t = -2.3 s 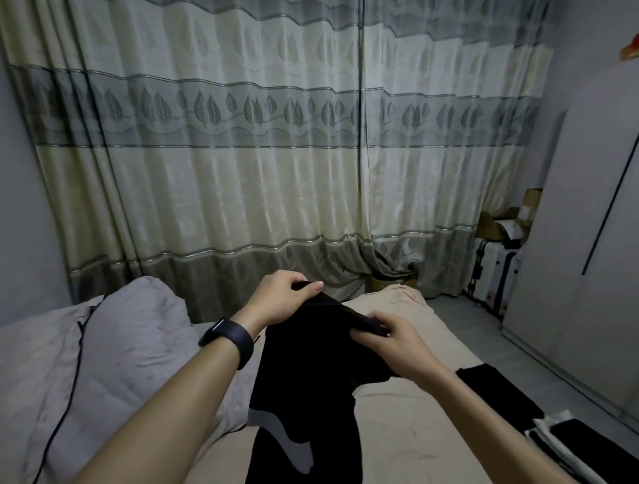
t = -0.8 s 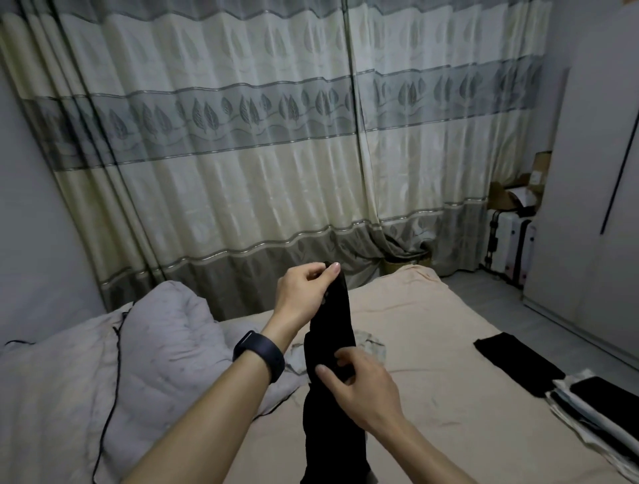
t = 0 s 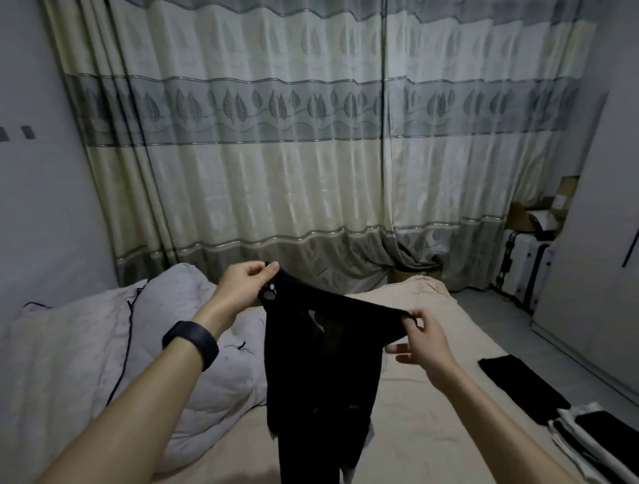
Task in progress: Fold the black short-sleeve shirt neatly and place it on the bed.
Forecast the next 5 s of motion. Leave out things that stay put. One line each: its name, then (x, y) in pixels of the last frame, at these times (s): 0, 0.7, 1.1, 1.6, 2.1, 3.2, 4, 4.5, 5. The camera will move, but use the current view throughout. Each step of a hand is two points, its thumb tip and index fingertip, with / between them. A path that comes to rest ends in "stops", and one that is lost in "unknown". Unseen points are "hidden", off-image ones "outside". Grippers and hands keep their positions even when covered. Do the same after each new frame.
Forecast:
black short-sleeve shirt: (321, 379) (342, 451) (324, 461) outside outside outside outside outside outside
left hand: (277, 260)/(267, 285) (260, 378)/(253, 392) (253, 362)/(257, 399) outside outside (243, 420)/(246, 418) outside outside outside
right hand: (404, 317)/(402, 322) (387, 372)/(394, 374) (408, 373)/(413, 395) (456, 461)/outside outside (348, 405)/(354, 412) outside outside outside

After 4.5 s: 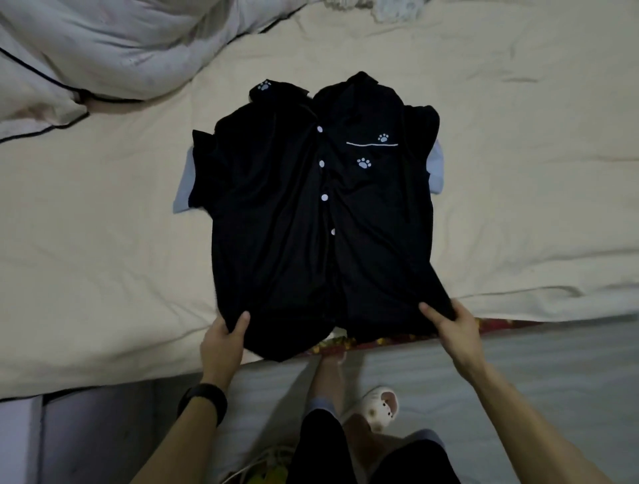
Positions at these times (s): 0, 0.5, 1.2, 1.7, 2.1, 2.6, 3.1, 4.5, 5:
black short-sleeve shirt: (323, 215) (328, 232) (329, 231) (329, 240) (323, 236) (323, 236) (321, 219) (373, 203) (382, 203)
left hand: (246, 312)/(243, 315) (266, 369)/(258, 363) (228, 383)/(225, 382) (218, 402)/(197, 377) (322, 291)/(311, 256) (341, 270)/(337, 238) (402, 161)/(399, 134) (473, 121)/(462, 108) (475, 113)/(474, 110)
right hand: (420, 304)/(426, 304) (437, 343)/(443, 336) (449, 362)/(452, 363) (460, 377)/(473, 354) (378, 290)/(388, 266) (385, 227)/(393, 231) (429, 157)/(439, 168) (480, 165)/(484, 178) (485, 174)/(483, 183)

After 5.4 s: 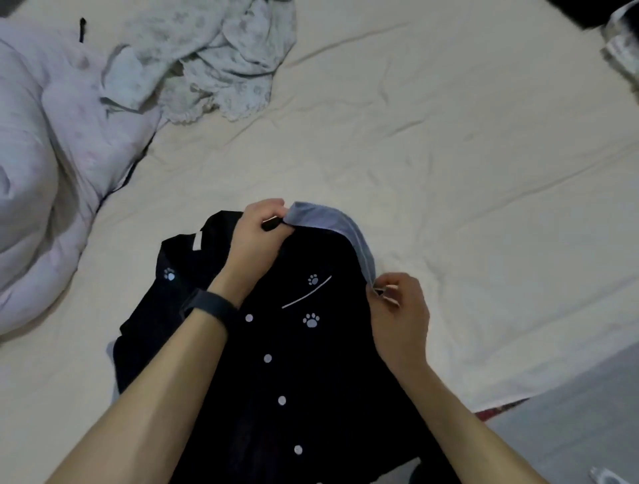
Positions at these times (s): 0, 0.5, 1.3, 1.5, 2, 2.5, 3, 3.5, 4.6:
black short-sleeve shirt: (280, 364) (266, 388) (265, 363) (266, 357) (264, 362) (244, 371) (240, 358) (242, 349) (257, 361)
left hand: (292, 225)/(300, 220) (246, 294)/(241, 268) (290, 235)/(277, 243) (295, 221)/(295, 231) (278, 280)/(261, 271) (302, 326)/(268, 291) (194, 279)/(170, 264) (149, 255)/(154, 268) (202, 294)/(180, 271)
right hand: (368, 290)/(373, 286) (332, 342)/(348, 337) (344, 302)/(343, 313) (353, 298)/(366, 319) (325, 327)/(343, 331) (280, 289)/(285, 270) (245, 251)/(251, 230) (235, 200)/(241, 203) (240, 259)/(243, 230)

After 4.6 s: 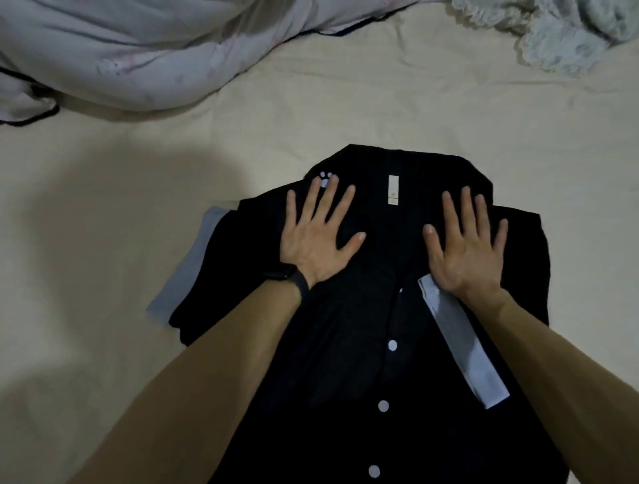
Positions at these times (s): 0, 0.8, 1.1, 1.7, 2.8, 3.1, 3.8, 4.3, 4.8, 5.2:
black short-sleeve shirt: (384, 354) (307, 367) (283, 367) (296, 389) (376, 376) (363, 368) (363, 361) (369, 351) stops
left hand: (358, 232)/(349, 188) (150, 291)/(141, 303) (119, 304)/(114, 320) (125, 317)/(110, 332) (217, 381)/(220, 347) (181, 379)/(189, 377) (186, 317)/(191, 320) (251, 273)/(249, 225) (311, 315)/(311, 271) (286, 198)/(277, 180)
right hand: (430, 228)/(448, 197) (168, 208)/(168, 216) (127, 219)/(138, 200) (121, 240)/(130, 214) (295, 270)/(336, 248) (261, 237)/(273, 247) (252, 254)/(267, 218) (406, 331)/(437, 304) (439, 325)/(452, 293) (508, 225)/(517, 202)

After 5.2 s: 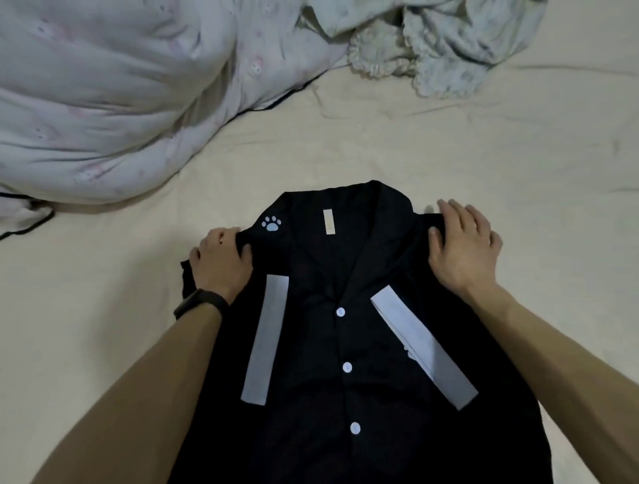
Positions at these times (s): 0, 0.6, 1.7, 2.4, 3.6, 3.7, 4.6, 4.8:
black short-sleeve shirt: (349, 369) (349, 369) (350, 356) (352, 389) outside outside (340, 371) (346, 332)
left hand: (244, 246)/(235, 233) (250, 257)/(232, 238) outside outside outside outside (169, 292)/(167, 292) (199, 251)/(181, 247)
right hand: (436, 230)/(440, 209) (433, 259)/(445, 235) outside outside outside outside (501, 299)/(493, 295) (471, 239)/(489, 238)

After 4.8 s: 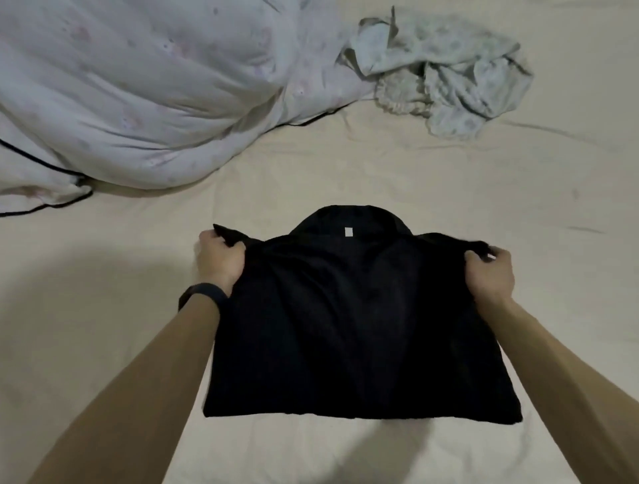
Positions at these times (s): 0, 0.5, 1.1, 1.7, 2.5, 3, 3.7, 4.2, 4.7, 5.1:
black short-sleeve shirt: (357, 324) (359, 312) (360, 314) (355, 316) (357, 311) (362, 308) stops
left hand: (241, 241)/(222, 236) (290, 249)/(276, 232) (259, 323)/(273, 306) (247, 280)/(263, 263) (244, 226)/(241, 226) (321, 218)/(312, 209) (313, 207)/(303, 218) (253, 227)/(252, 225) (334, 239)/(331, 221) (340, 231)/(335, 223)
right hand: (469, 254)/(481, 255) (400, 258)/(410, 224) (358, 273)/(359, 266) (337, 281)/(333, 271) (411, 238)/(425, 227) (434, 218)/(446, 207) (399, 213)/(406, 228) (428, 221)/(427, 219) (392, 240)/(392, 219) (395, 235)/(397, 219)

